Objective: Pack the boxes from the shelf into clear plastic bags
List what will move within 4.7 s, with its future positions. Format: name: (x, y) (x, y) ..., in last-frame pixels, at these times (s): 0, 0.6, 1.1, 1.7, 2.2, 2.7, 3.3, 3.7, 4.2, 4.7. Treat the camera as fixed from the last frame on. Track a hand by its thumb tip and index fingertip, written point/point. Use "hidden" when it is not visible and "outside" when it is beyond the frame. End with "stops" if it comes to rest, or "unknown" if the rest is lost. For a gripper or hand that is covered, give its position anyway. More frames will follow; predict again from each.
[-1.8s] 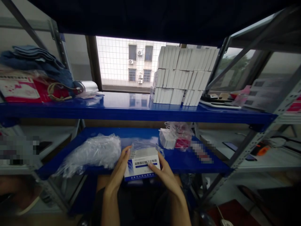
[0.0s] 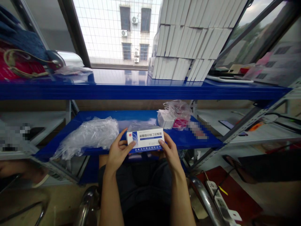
stack of white and blue medicine boxes: (145, 139) (145, 126) (144, 131) (143, 128) (145, 143) (145, 138) (143, 135) (143, 136) (143, 139) (139, 146)
clear plastic bag: (142, 124) (142, 124) (142, 124) (143, 123) (147, 134) (145, 131) (141, 140) (142, 141) (143, 141) (141, 143)
left hand: (136, 142)/(126, 129) (138, 126)/(134, 121) (134, 127)/(132, 126) (125, 119)/(123, 117) (142, 124)/(143, 117) (149, 134)/(151, 125) (143, 137)/(145, 135) (143, 137)/(146, 135) (141, 136)/(139, 133) (142, 143)/(144, 140)
right hand: (159, 141)/(159, 131) (152, 134)/(156, 124) (153, 138)/(155, 129) (163, 117)/(164, 117) (156, 123)/(153, 122) (146, 128)/(143, 128) (146, 140)/(145, 137) (148, 137)/(146, 140) (143, 143)/(143, 145) (146, 142)/(144, 136)

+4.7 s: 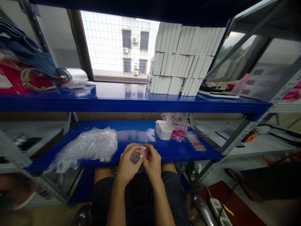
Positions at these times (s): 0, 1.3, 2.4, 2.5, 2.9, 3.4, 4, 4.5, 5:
stack of white and blue medicine boxes: (137, 158) (145, 154) (170, 123) (168, 123) stops
clear plastic bag: (139, 155) (144, 154) (170, 121) (168, 121) stops
clear plastic bag: hidden hidden hidden hidden hidden hidden (103, 152) (116, 136) (141, 138)
left hand: (141, 155)/(143, 152) (130, 149)/(126, 149) (164, 125)/(164, 121) unknown
right hand: (144, 154)/(142, 147) (158, 147)/(158, 151) (167, 125)/(178, 123) (166, 126)/(176, 124) (166, 131)/(175, 128) (118, 144)/(116, 143) (97, 152)/(98, 151) (125, 130)/(119, 134) (150, 132)/(144, 135)

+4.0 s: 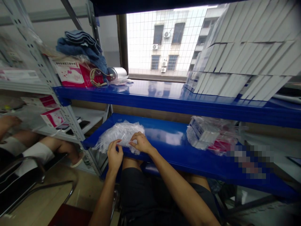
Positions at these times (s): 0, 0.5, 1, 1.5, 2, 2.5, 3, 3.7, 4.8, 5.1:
clear plastic bag: (135, 144) (151, 134) (173, 140) (176, 139) (174, 138) (174, 140) (172, 147) (171, 147) (187, 155) (187, 155)
left hand: (119, 145)/(122, 141) (141, 130)/(144, 127) (160, 138)/(162, 132) (166, 137)/(168, 128) (164, 137)/(161, 136) (162, 141)/(162, 131) (160, 154)/(157, 142) (166, 157)/(171, 147) (187, 62)/(188, 57) (196, 75)/(204, 55)
right hand: (130, 143)/(131, 142) (160, 128)/(153, 132) (186, 136)/(178, 138) (186, 138)/(183, 136) (190, 137)/(187, 137) (190, 142)/(185, 133) (189, 159)/(181, 142) unknown

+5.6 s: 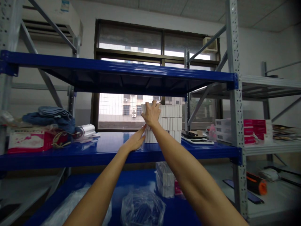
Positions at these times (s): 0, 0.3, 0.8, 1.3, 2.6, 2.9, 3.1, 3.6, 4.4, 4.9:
clear plastic bag: (142, 208) (142, 208) (142, 208) (142, 208) (142, 208) (142, 208) (143, 208) (140, 200) (138, 207) (138, 201)
stack of white medicine boxes: (151, 110) (136, 109) (144, 195) (147, 219) (146, 198) (145, 204) (144, 206) (144, 206) (144, 220) (144, 220)
left hand: (146, 135)/(147, 125) (121, 122)/(122, 119) (130, 196)/(125, 179) outside/(133, 205) (138, 203)/(132, 193) (135, 211)/(135, 201) (128, 216)/(129, 212) (128, 213)/(121, 208) (136, 222)/(129, 221) (133, 206)/(132, 216)
right hand: (144, 113)/(146, 104) (139, 114)/(142, 101) (159, 206)/(160, 170) (156, 225)/(159, 200) (153, 216)/(158, 194) (155, 221)/(158, 202) (161, 216)/(160, 212) (162, 210)/(163, 192) (154, 221)/(154, 196) (153, 223)/(155, 194)

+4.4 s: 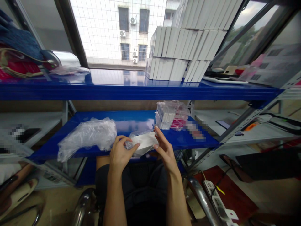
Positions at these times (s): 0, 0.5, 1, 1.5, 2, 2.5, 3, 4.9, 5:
clear plastic bag: (139, 142) (139, 138) (144, 131) (143, 136) (146, 137) (146, 136) (146, 136) (152, 122) (155, 115)
stack of white medicine boxes: (144, 143) (145, 144) (145, 140) (147, 141) (147, 141) (147, 141) (147, 141) (154, 122) (157, 116)
left hand: (138, 143)/(132, 142) (135, 135)/(134, 140) (133, 115)/(135, 113) (152, 135)/(153, 134) (149, 125)/(151, 132) (148, 129)/(148, 129) (141, 133)/(144, 132) unknown
right hand: (154, 145)/(156, 129) (154, 147)/(157, 128) (160, 138)/(161, 122) (149, 129)/(143, 122) (152, 126)/(152, 127) (148, 131)/(146, 123) (147, 130)/(142, 127) (154, 129)/(162, 124) (156, 123)/(166, 119)

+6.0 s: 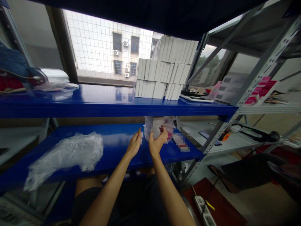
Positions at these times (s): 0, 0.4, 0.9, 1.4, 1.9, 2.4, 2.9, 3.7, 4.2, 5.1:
clear plastic bag: hidden hidden (89, 162) (92, 158) (92, 158) (106, 144) (114, 146) (126, 145) (127, 147) (130, 149)
left hand: (141, 133)/(143, 129) (95, 153)/(99, 150) (86, 166)/(88, 160) (85, 166)/(87, 161) (87, 168)/(87, 155) (82, 145)/(83, 140) (99, 161)/(91, 136) (114, 148)/(115, 146) (115, 151)/(117, 138) (123, 151)/(124, 142)
right hand: (153, 132)/(160, 126) (113, 150)/(111, 149) (95, 164)/(94, 157) (99, 154)/(99, 155) (94, 162)/(97, 161) (118, 138)/(114, 143) (132, 148)/(128, 146) (139, 146)/(138, 146) (140, 147)/(136, 139) (140, 152)/(134, 143)

